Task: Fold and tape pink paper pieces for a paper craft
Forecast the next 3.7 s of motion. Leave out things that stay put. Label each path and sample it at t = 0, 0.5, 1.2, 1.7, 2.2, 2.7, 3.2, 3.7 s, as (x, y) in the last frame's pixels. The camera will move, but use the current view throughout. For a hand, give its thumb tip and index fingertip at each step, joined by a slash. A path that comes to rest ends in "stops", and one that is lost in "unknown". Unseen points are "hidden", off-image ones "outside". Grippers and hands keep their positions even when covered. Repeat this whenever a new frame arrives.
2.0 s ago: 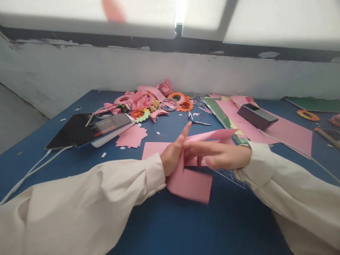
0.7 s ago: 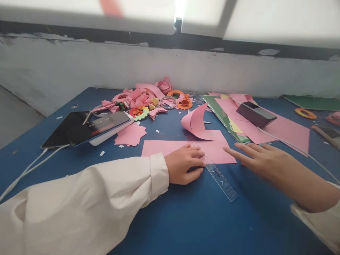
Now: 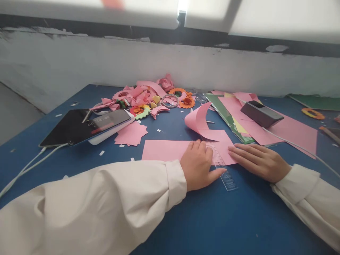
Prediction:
left hand: (225, 172)/(210, 152) (226, 174)/(218, 154) unknown
right hand: (243, 159)/(229, 156) (238, 157)/(229, 153) (239, 157)/(230, 153) (239, 157)/(229, 153) (239, 157)/(229, 153) (239, 157)/(229, 153) (239, 156)/(229, 153) (231, 145)/(225, 148)

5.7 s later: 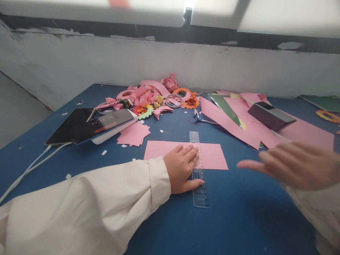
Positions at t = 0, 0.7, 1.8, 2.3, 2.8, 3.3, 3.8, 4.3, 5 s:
right hand: (251, 157)/(260, 159) (238, 166)/(249, 169) (237, 164)/(250, 167) (233, 164)/(243, 167) (231, 161)/(221, 159) (229, 160)/(222, 158) stops

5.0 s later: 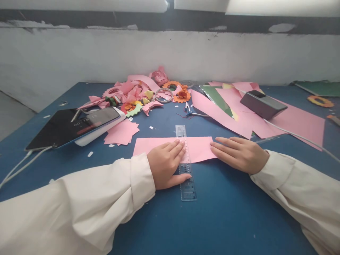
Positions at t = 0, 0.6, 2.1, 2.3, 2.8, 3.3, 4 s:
clear plastic ruler: (185, 161) (185, 162) (162, 164) (159, 163) stops
pink paper strip: (174, 149) (174, 149) (161, 152) stops
left hand: (190, 176)/(186, 150) (190, 176)/(187, 150) (165, 176)/(164, 150) (162, 174)/(162, 151) (163, 175)/(162, 150) stops
right hand: (218, 153)/(212, 151) (216, 151)/(211, 150) (191, 162)/(191, 155) (191, 160)/(189, 156) (196, 157)/(186, 156) (198, 156)/(188, 155) (199, 157)/(189, 155)

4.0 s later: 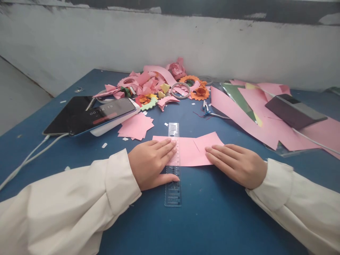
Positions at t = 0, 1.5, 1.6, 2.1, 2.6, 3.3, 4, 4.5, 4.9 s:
clear plastic ruler: (173, 164) (173, 164) (175, 166) (181, 216) (184, 199) (181, 198) (185, 169) (193, 159) (193, 159)
curled pink paper offcut: (240, 117) (240, 117) (240, 117) (240, 117) (240, 117) (240, 117) (240, 117) (232, 112) (227, 103)
pink paper strip: (176, 151) (167, 150) (166, 150) (163, 154) (165, 152) (167, 149) (141, 124) (139, 123) (137, 122)
pink paper squares: (209, 145) (185, 119) (187, 102) (147, 127) (153, 127) stops
left hand: (179, 178)/(177, 149) (178, 178)/(177, 150) (180, 182)/(178, 152) (190, 208)/(188, 180) unknown
right hand: (218, 162)/(207, 158) (197, 108)/(198, 116) (198, 99)/(200, 108) (147, 137)/(146, 128) (200, 168)/(189, 160) (199, 192)/(186, 170) (207, 175)/(209, 163) (236, 134)/(242, 124) (238, 124)/(246, 114)

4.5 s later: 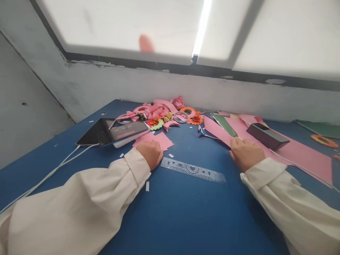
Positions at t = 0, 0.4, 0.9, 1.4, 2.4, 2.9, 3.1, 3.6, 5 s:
curled pink paper offcut: (221, 133) (217, 127) (184, 193) (185, 190) (194, 208) stops
thin roll of tape: (180, 118) (180, 118) (180, 118) (186, 114) (214, 192) (188, 160) (183, 161) (184, 161) (182, 155)
left hand: (161, 155)/(157, 148) (163, 153)/(160, 146) (171, 142)/(168, 137) (189, 123)/(188, 117) (217, 222)/(215, 215) (196, 176)/(194, 180) (191, 170)/(188, 174) (190, 167)/(189, 169) (188, 162)/(189, 161)
right hand: (228, 151)/(231, 144) (227, 143)/(232, 135) (203, 191)/(194, 185) (202, 179)/(196, 176) (218, 176)/(211, 168) (197, 153)/(196, 145) (193, 157)/(191, 150) (193, 161)/(192, 153) (193, 166)/(188, 157)

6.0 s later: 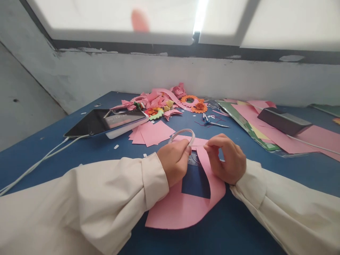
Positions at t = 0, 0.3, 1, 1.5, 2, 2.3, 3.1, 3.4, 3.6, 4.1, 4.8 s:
curled pink paper offcut: (205, 205) (205, 205) (205, 205) (205, 205) (205, 205) (205, 205) (205, 205) (205, 205) (205, 205) (205, 205) (196, 215)
thin roll of tape: (182, 141) (176, 139) (181, 142) (180, 140) (181, 143) (183, 145) (187, 144) (203, 123) (217, 125) (258, 132) (258, 132)
small piece of tape: (199, 147) (193, 136) (199, 136) (203, 136) (206, 141) (209, 144) (214, 125) (216, 118) (252, 96) (212, 116) (198, 127)
left hand: (190, 147)/(189, 155) (185, 145)/(184, 153) (193, 147)/(185, 159) (191, 148)/(187, 156) (191, 150)/(183, 159) (193, 149)/(183, 161) (194, 153)/(182, 164) (185, 139)/(182, 127) (179, 142)/(176, 140) (181, 148)/(160, 156) (186, 178)/(166, 182)
right hand: (205, 146)/(206, 147) (202, 147)/(204, 133) (201, 148)/(193, 145) (197, 149)/(195, 140) (201, 149)/(196, 149) (204, 149)/(198, 151) (199, 151)/(198, 140) (218, 130)/(208, 119) (238, 114)/(239, 101) (204, 138)/(207, 116) (192, 160)/(194, 128)

